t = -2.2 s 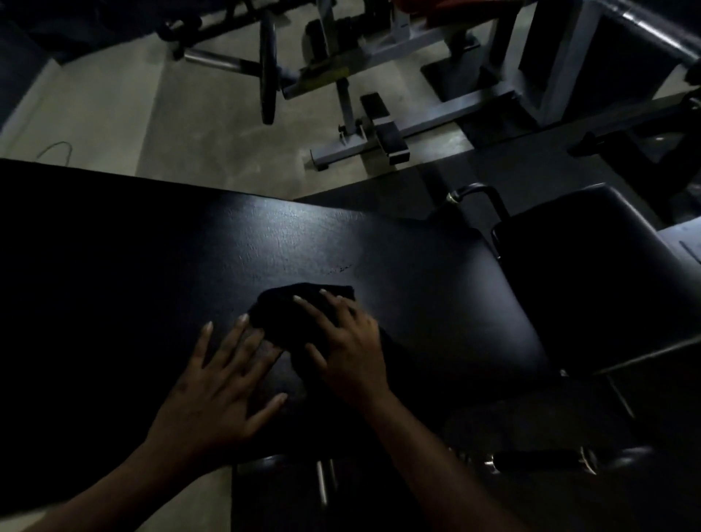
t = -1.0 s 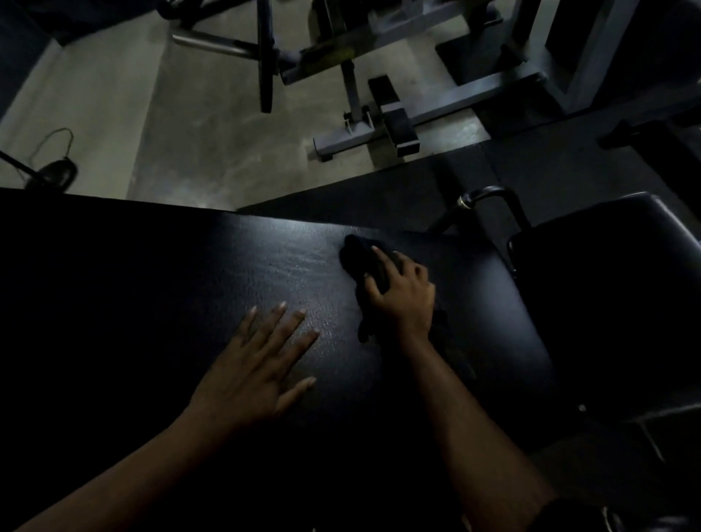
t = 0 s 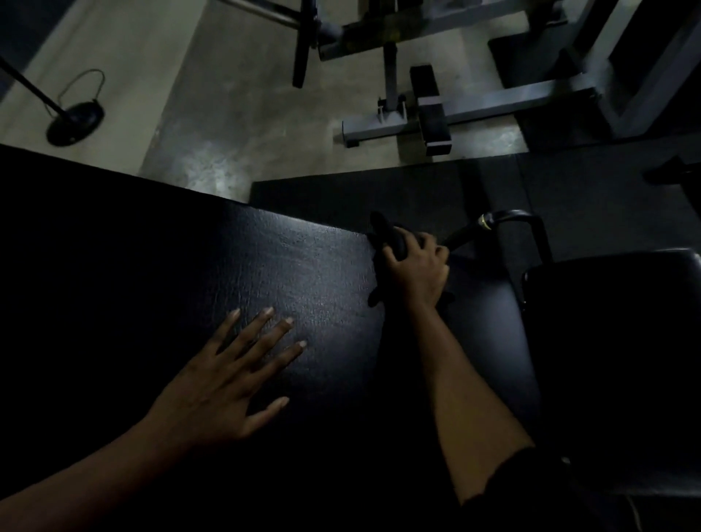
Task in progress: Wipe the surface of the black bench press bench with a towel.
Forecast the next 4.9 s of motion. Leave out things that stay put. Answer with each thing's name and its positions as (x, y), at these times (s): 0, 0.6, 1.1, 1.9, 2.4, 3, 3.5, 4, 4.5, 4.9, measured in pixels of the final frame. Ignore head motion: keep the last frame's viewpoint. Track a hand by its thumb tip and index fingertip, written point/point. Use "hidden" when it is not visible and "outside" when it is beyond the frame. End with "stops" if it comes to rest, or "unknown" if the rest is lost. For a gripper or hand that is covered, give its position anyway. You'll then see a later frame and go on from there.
black towel: (396, 258) (381, 334) (431, 421) (423, 379) (525, 352) (450, 303) (514, 276) (516, 298) (533, 373) (552, 460)
left hand: (289, 389)/(293, 339) (288, 386)/(287, 343) (367, 421)/(366, 375) (379, 416)/(367, 373) (374, 421)/(378, 372) (417, 353)/(409, 319) (415, 354)/(417, 318) (416, 353)/(419, 315) (417, 369)/(412, 335) (426, 442)/(399, 407)
right hand: (389, 247)/(401, 229) (369, 342)/(381, 327) (424, 430)/(446, 386) (400, 387)/(412, 344) (516, 344)/(531, 326) (440, 297)/(446, 271) (501, 270)/(514, 258) (502, 296)/(519, 280) (521, 370)/(540, 353) (544, 462)/(567, 448)

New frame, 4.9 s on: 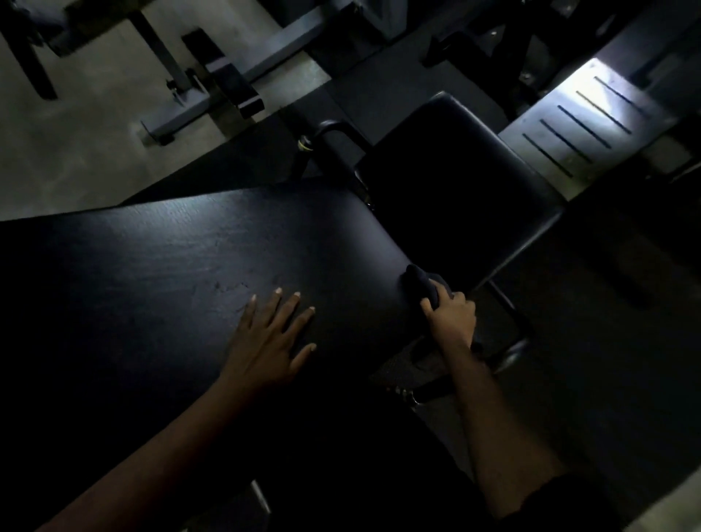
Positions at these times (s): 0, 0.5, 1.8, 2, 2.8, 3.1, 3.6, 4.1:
black towel: (429, 294) (351, 347) (354, 213) (306, 239) (282, 209) (277, 276) (159, 445) (289, 337)
left hand: (315, 334)/(293, 327) (307, 349)/(292, 323) (250, 325)/(233, 286) (251, 325)/(233, 286) (251, 325)/(235, 284) (241, 339)/(223, 314) (102, 487)/(85, 464) (104, 499)/(83, 440)
right hand: (424, 299)/(435, 279) (352, 341)/(352, 304) (342, 218)/(350, 197) (305, 242)/(309, 219) (276, 213)/(271, 191) (281, 295)/(263, 262) (162, 493)/(136, 432) (277, 350)/(285, 310)

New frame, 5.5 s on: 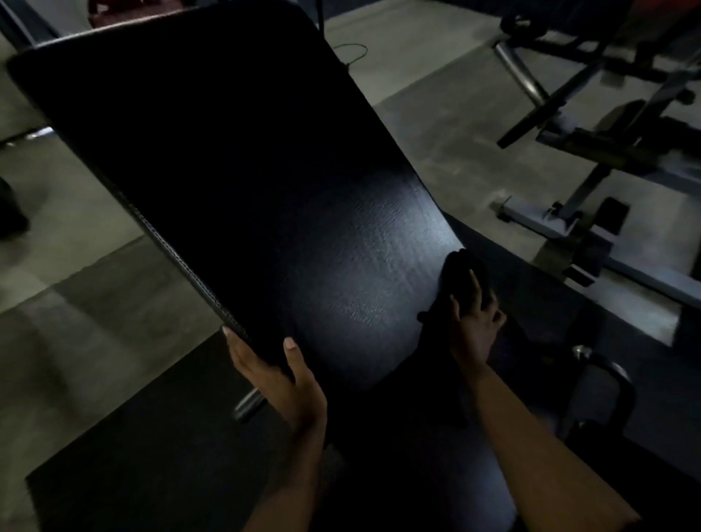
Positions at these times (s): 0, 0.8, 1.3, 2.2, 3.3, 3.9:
black towel: (458, 298) (406, 253) (350, 209) (362, 169) (186, 70) (350, 96)
left hand: (286, 338)/(233, 327) (219, 278)/(177, 267) (179, 235)/(135, 228) (145, 197)/(98, 189) (130, 194)/(95, 177) (149, 203)/(109, 189)
right hand: (452, 296)/(474, 275) (405, 235)/(415, 193) (338, 204)/(343, 168) (353, 150)/(370, 122) (168, 64)/(135, 27) (339, 78)/(342, 42)

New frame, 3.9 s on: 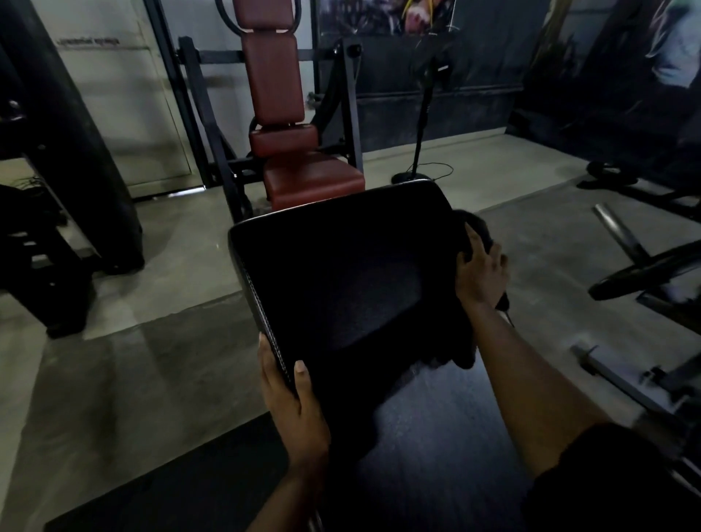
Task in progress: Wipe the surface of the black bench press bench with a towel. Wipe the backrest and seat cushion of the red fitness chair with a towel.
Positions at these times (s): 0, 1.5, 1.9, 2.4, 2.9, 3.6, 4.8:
black towel: (469, 269) (504, 519) (472, 373) outside outside outside (242, 248)
left hand: (296, 365)/(263, 335) (376, 462)/(395, 428) (371, 461)/(394, 428) (373, 460)/(393, 430) outside outside (152, 226)/(158, 228)
right hand: (462, 253)/(470, 226) (498, 505)/(529, 488) (479, 368)/(500, 344) outside outside outside (239, 235)/(237, 225)

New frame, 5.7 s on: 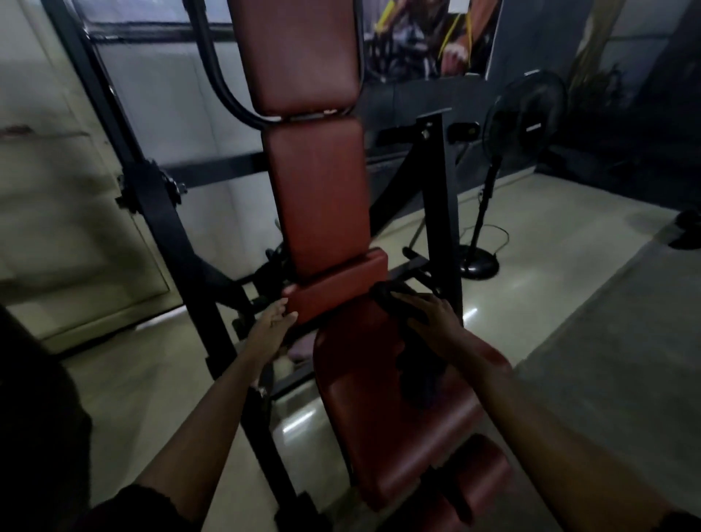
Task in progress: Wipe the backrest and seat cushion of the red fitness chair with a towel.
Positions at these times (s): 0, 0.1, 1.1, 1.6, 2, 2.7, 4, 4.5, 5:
black towel: (416, 335) (397, 278) (272, 6) (292, 16) (341, 20) (339, 126) (288, 99) (285, 32) (326, 47)
left hand: (291, 307)/(285, 295) (287, 266)/(278, 256) (244, 14)/(227, 3) (248, 15)/outside (252, 14)/outside (252, 25)/(230, 3) (222, 45)/(226, 33) (251, 49)/(236, 29) (253, 54)/(236, 35)
right hand: (406, 312)/(390, 282) (392, 265)/(378, 238) outside outside outside (337, 107)/(357, 87) (277, 113)/(260, 83) (279, 14)/outside (321, 20)/outside

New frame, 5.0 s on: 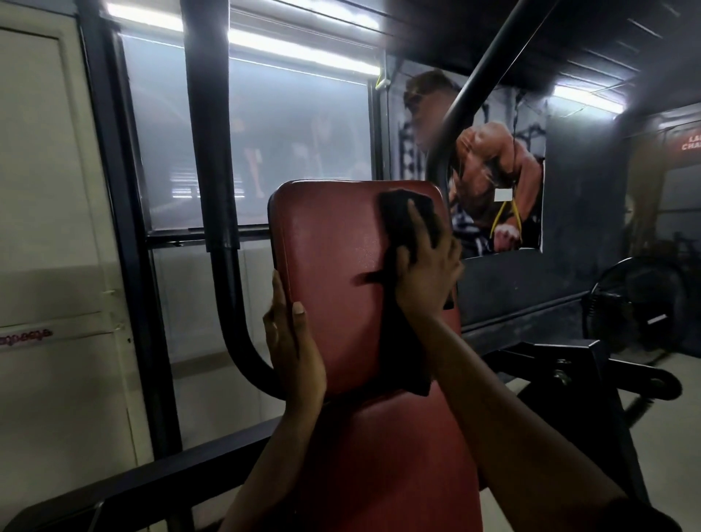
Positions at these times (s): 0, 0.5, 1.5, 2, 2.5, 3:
black towel: (412, 280) (448, 340) (419, 244) (343, 262) (380, 372) (411, 268)
right hand: (406, 249)/(419, 205) (453, 298)/(474, 274) (403, 214)/(410, 178) (315, 282)/(294, 239) (361, 399)/(338, 378) (398, 259)/(394, 213)

